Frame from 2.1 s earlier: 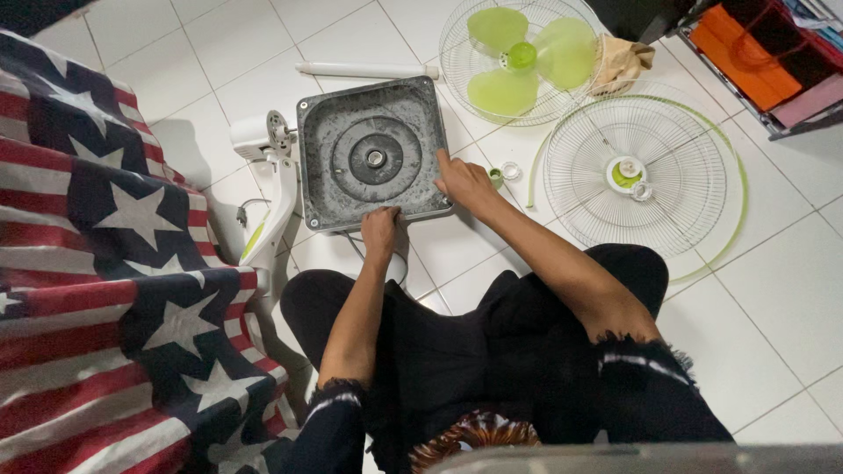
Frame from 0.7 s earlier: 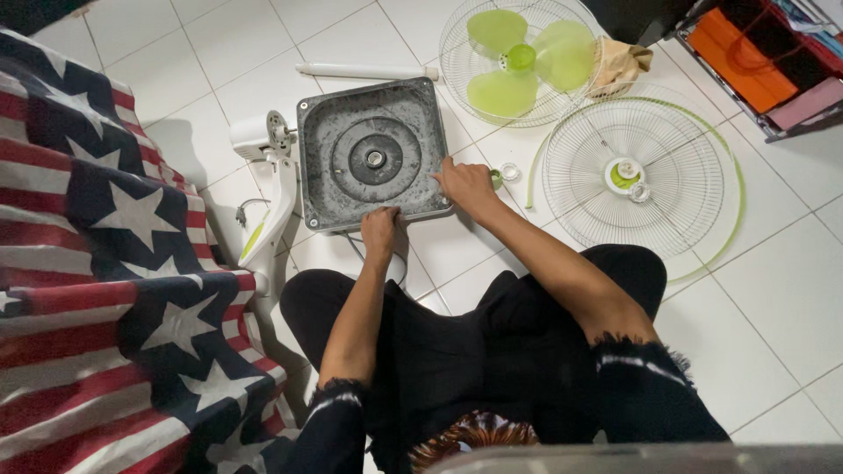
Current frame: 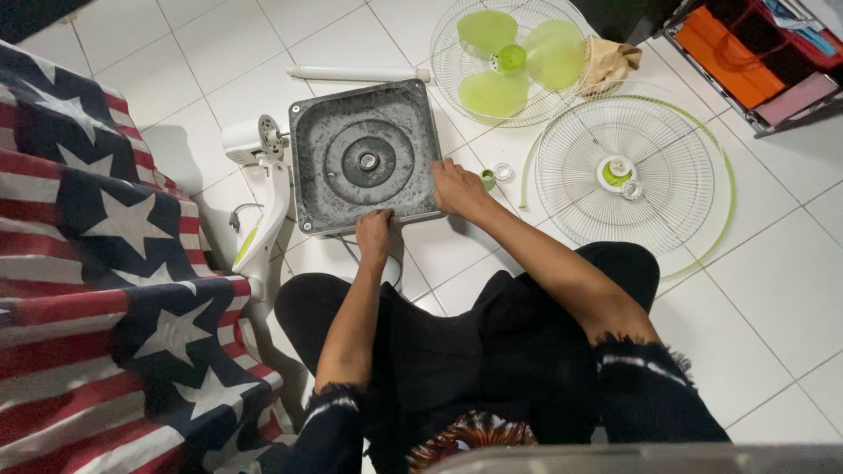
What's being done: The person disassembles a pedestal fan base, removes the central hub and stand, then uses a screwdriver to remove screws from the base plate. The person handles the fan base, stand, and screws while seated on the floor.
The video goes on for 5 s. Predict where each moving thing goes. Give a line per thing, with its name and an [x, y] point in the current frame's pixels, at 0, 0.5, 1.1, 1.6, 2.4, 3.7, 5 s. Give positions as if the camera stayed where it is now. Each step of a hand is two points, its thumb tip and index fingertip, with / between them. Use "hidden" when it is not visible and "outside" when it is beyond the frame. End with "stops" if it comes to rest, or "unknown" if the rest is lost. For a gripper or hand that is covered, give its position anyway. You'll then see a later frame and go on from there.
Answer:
green-handled screwdriver: hidden hidden [439, 178] [446, 178] [485, 187] [476, 204] [489, 190]
small metal screw: hidden hidden hidden hidden hidden [439, 197] [441, 178]
left hand: [392, 216]/[392, 211] [388, 216]/[390, 210] [440, 212]/[435, 196] [440, 200]/[437, 195] [402, 208]/[398, 204] [405, 211]/[402, 209] [432, 191]/[433, 183]
right hand: [439, 187]/[439, 168] [442, 185]/[438, 173] [441, 184]/[432, 165] [448, 183]/[442, 167] [496, 188]/[499, 179] [494, 207]/[495, 201] [516, 196]/[510, 189]

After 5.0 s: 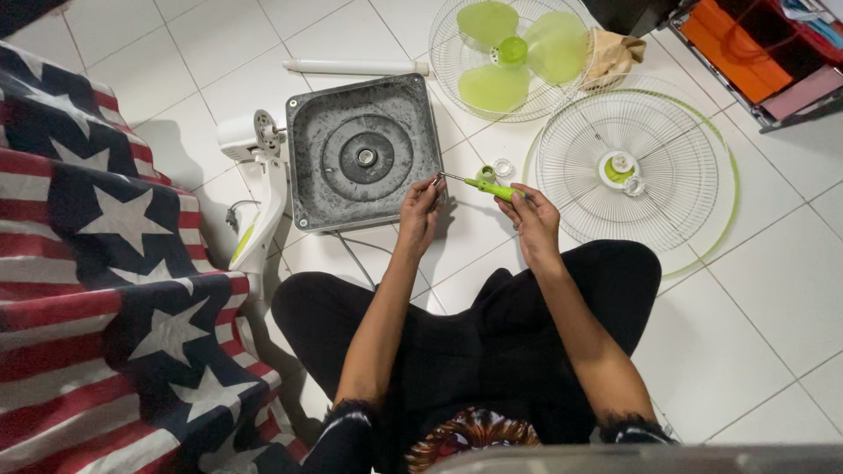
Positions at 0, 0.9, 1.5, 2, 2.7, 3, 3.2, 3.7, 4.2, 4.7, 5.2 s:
green-handled screwdriver: [489, 188] [487, 191] [491, 194] [534, 212] [513, 197] [522, 193] [510, 206] [512, 202] [513, 198] [514, 194] [484, 203]
small metal screw: [440, 175] [441, 177] [437, 182] [452, 201] [484, 201] hidden hidden hidden hidden hidden hidden
left hand: [431, 188]/[432, 180] [436, 189]/[434, 184] [434, 192]/[429, 173] [447, 204]/[445, 196] [474, 206]/[480, 193] [433, 203]/[429, 187] [412, 211]/[405, 193] [405, 219]/[405, 203] [404, 220]/[403, 203] [374, 226]/[366, 212] [382, 221]/[364, 200]
right hand: [516, 194]/[511, 187] [515, 198]/[509, 191] [522, 199]/[514, 190] [513, 198]/[511, 197] [490, 201]/[490, 200] [512, 195]/[516, 193] [507, 213]/[510, 211] [509, 218]/[509, 215] [508, 217]/[509, 215] [500, 198]/[504, 196] [467, 205]/[472, 199]

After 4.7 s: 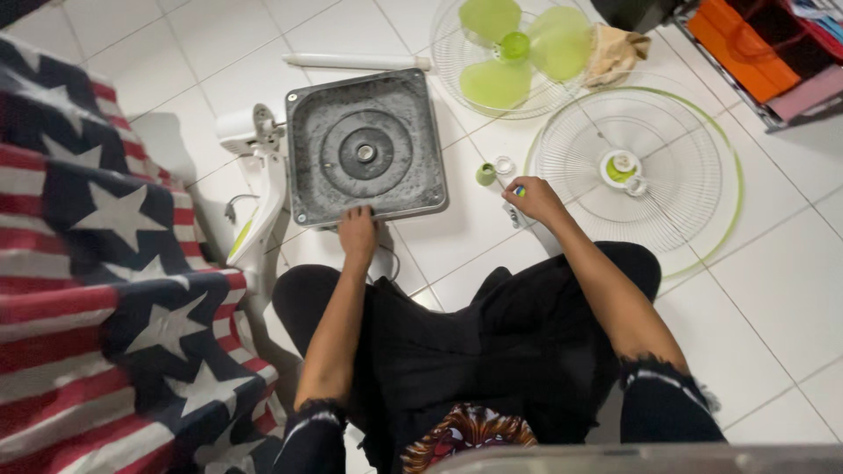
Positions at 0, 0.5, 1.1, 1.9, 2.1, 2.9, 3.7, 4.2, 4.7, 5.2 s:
green-handled screwdriver: [519, 192] [488, 201] [479, 220] [472, 189] [483, 187] [485, 164] [477, 166] [472, 161] [467, 160] hidden
left hand: [377, 222]/[369, 208] [386, 218]/[368, 196] [322, 224]/[303, 207] [368, 236]/[364, 234] [380, 223]/[381, 197] [422, 206]/[425, 185] [419, 208]/[423, 183] [410, 198]/[415, 181] [405, 199]/[409, 189] [404, 200]/[407, 198]
right hand: [504, 196]/[509, 194] [472, 203]/[477, 196] [431, 217]/[428, 207] [460, 187]/[463, 171] [479, 181]/[483, 167] [484, 158]/[495, 151] [474, 163]/[486, 156] [464, 160]/[480, 151] [459, 154]/[476, 146] [439, 161]/[465, 167]

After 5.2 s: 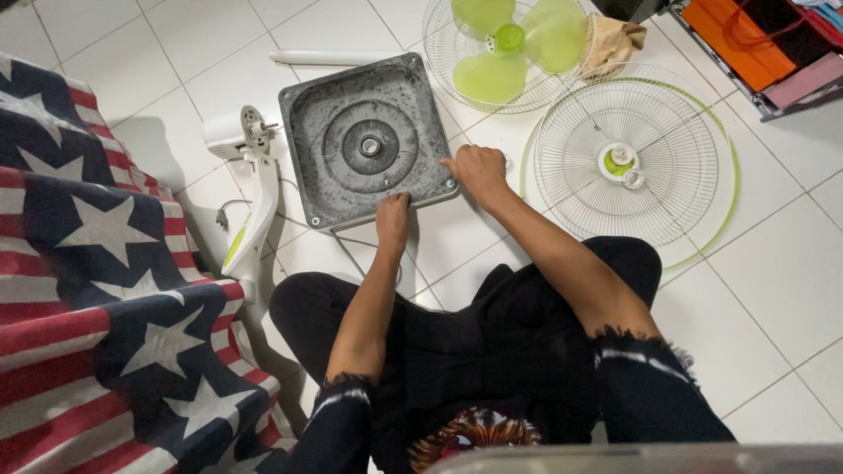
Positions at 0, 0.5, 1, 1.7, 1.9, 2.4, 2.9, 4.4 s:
right hand: [441, 164]/[467, 169] [456, 160]/[456, 161] [435, 155]/[453, 144] [443, 154]/[450, 145] [437, 165]/[438, 154] [447, 147]/[466, 148] [441, 162]/[447, 146] [443, 168]/[450, 157]

